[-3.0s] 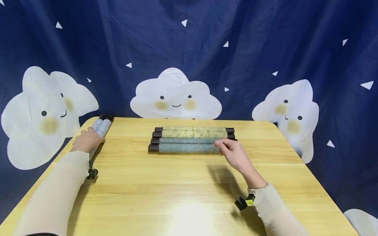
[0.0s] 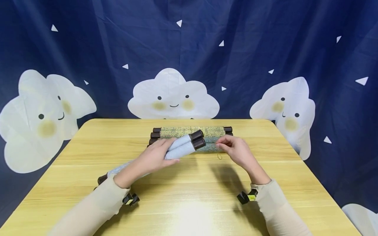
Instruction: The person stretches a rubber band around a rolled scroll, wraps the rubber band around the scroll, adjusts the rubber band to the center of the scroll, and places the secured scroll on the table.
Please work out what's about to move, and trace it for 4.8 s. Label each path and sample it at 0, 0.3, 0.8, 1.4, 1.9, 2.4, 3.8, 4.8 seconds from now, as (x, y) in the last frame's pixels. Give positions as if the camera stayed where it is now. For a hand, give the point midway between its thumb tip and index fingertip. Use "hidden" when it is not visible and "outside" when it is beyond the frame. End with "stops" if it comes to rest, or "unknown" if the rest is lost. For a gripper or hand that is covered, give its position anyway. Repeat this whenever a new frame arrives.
light blue rolled scroll: (157, 159) (161, 165) (166, 166) (166, 167) (167, 170) (164, 167) (159, 169) (156, 172)
thin rubber band: (219, 153) (221, 149) (223, 147) (223, 146) (220, 148) (208, 146) (191, 156) (186, 149)
left hand: (177, 150) (183, 156) (188, 158) (189, 159) (192, 163) (187, 157) (188, 158) (189, 161)
right hand: (216, 145) (218, 142) (219, 140) (220, 139) (216, 141) (210, 148) (190, 152) (183, 143)

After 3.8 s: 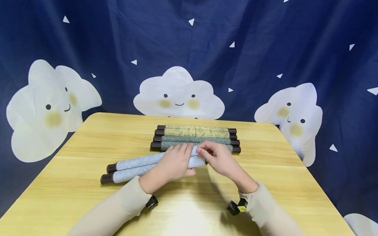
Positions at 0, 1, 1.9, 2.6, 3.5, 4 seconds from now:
light blue rolled scroll: (164, 167) (161, 170) (157, 159) (159, 170) (151, 160) (150, 161)
thin rubber band: (198, 156) (192, 148) (189, 156) (195, 156) (190, 160) (191, 159)
left hand: (193, 157) (194, 161) (185, 147) (193, 160) (185, 146) (184, 146)
right hand: (197, 152) (191, 142) (185, 173) (189, 139) (184, 181) (185, 177)

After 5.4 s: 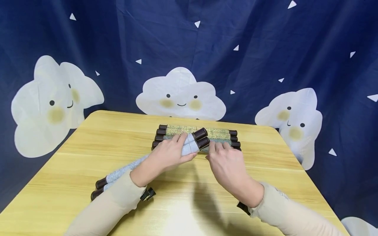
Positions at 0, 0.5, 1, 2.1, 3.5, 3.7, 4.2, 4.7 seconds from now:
thin rubber band: (199, 149) (199, 143) (199, 142) (202, 155) (196, 162) (196, 161) (194, 159) (194, 157)
left hand: (190, 144) (191, 144) (190, 141) (197, 156) (196, 163) (196, 162) (195, 158) (195, 156)
right hand: (212, 149) (200, 141) (208, 139) (206, 159) (200, 164) (199, 165) (210, 147) (209, 141)

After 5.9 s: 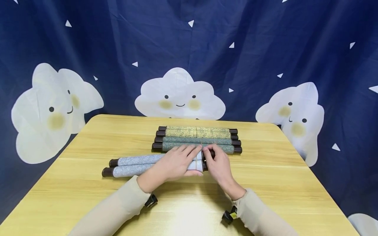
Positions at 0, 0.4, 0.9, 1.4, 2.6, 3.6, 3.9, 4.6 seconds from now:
light blue rolled scroll: (159, 165) (159, 166) (161, 165) (163, 164) (163, 165) (166, 163) (168, 162) (164, 164)
right hand: (203, 150) (203, 151) (205, 150) (208, 148) (206, 149) (209, 148) (211, 147) (208, 148)

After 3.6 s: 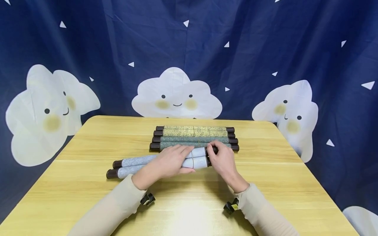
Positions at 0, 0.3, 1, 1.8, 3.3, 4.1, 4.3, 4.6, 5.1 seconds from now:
light blue rolled scroll: (164, 163) (166, 162) (162, 163) (168, 161) (166, 162) (173, 158) (172, 158) (169, 159) (173, 158)
right hand: (206, 146) (208, 145) (205, 147) (210, 144) (209, 144) (215, 141) (214, 142) (212, 143) (216, 141)

